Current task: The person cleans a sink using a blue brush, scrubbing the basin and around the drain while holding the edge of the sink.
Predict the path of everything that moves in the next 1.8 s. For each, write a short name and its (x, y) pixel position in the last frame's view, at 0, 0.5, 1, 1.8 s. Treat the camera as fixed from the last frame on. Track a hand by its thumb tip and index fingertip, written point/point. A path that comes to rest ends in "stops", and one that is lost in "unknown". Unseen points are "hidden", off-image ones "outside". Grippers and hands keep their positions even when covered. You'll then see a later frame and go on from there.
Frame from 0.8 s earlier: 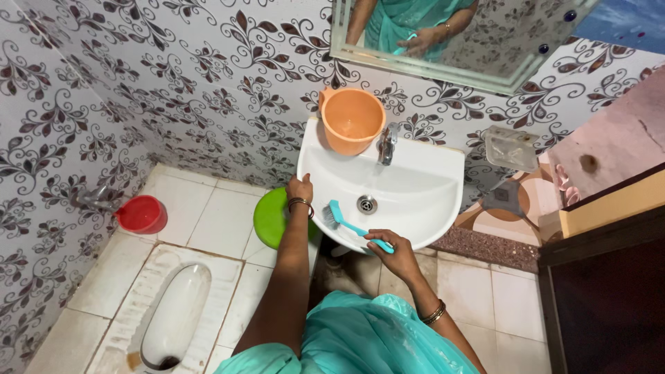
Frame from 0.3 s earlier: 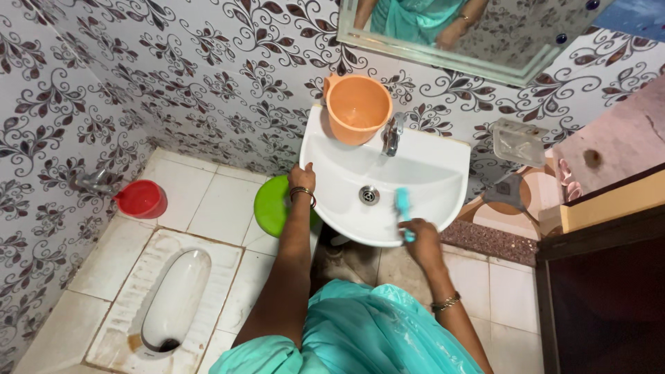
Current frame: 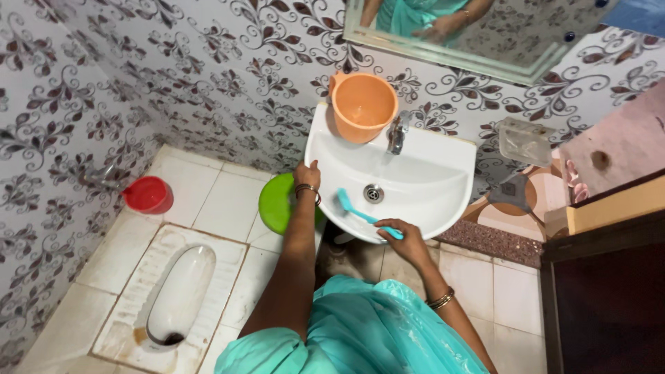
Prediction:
blue scrub brush: (368, 217) (375, 215) (421, 215) (459, 191)
left hand: (316, 161)/(308, 165) (316, 162)/(307, 167) (325, 175)/(314, 152) (333, 204)/(323, 199)
right hand: (380, 233)/(380, 225) (375, 228)/(379, 220) (416, 233)/(418, 227) (458, 212)/(462, 204)

